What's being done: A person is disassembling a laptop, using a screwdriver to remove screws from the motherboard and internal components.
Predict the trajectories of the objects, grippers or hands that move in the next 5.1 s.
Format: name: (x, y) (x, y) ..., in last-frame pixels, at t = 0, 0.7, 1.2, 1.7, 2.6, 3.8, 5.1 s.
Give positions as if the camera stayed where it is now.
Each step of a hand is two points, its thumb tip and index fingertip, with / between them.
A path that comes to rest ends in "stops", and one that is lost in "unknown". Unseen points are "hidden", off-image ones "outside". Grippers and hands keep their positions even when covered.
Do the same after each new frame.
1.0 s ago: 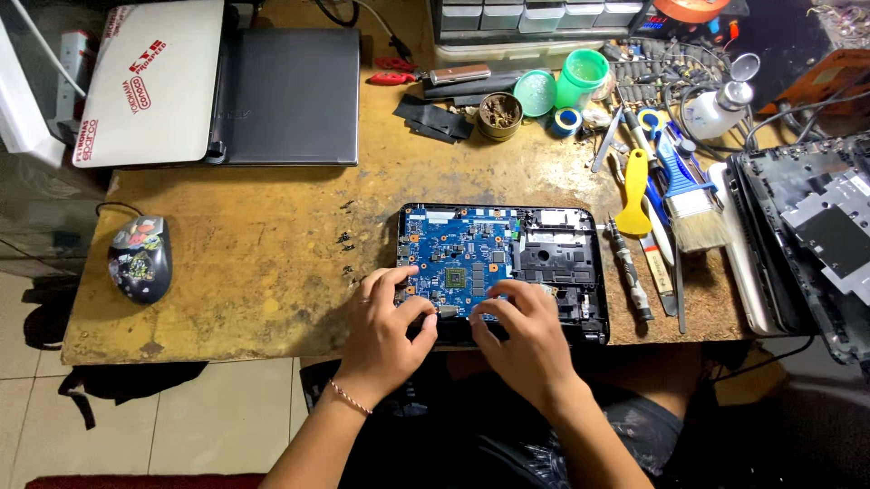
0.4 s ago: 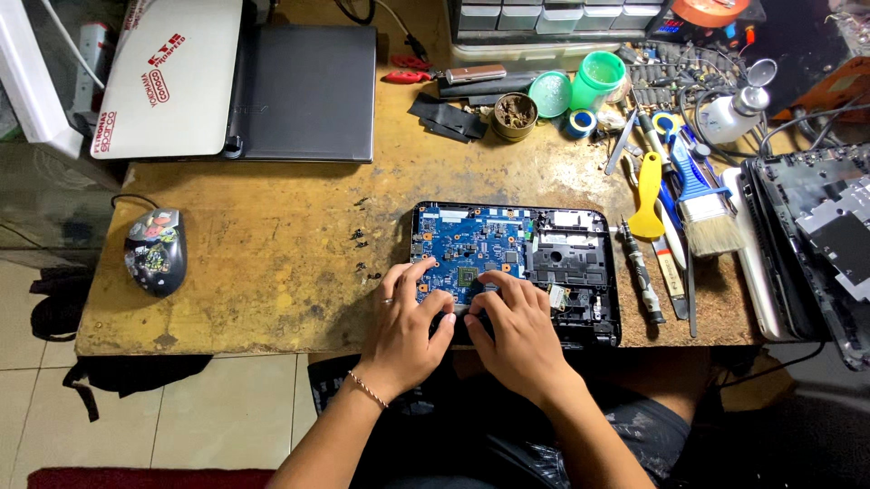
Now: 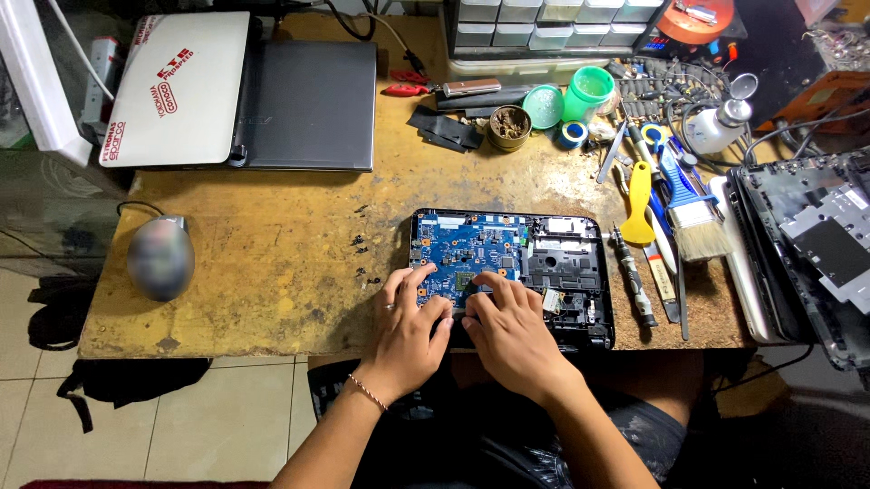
left hand: (447, 319)/(442, 319) (449, 320)/(441, 317) (449, 331)/(442, 323) (454, 325)/(448, 313) (440, 316)/(429, 279) (456, 330)/(434, 307) (415, 283)/(412, 267)
right hand: (467, 323)/(475, 318) (466, 326)/(474, 320) (463, 328)/(469, 320) (455, 329)/(461, 322) (514, 264)/(531, 268) (518, 248)/(530, 256) (613, 242)/(607, 250)

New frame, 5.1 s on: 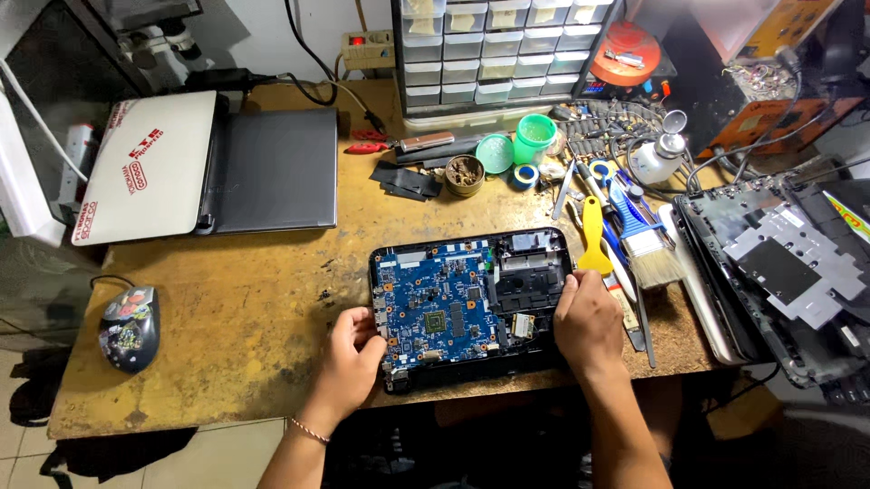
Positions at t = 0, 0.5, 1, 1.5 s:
left hand: (384, 335)/(382, 318) (380, 350)/(375, 313) (387, 362)/(380, 334) (406, 398)/(393, 389)
right hand: (573, 278)/(570, 285) (570, 278)/(572, 284) (558, 290)/(565, 288) (466, 310)/(493, 299)

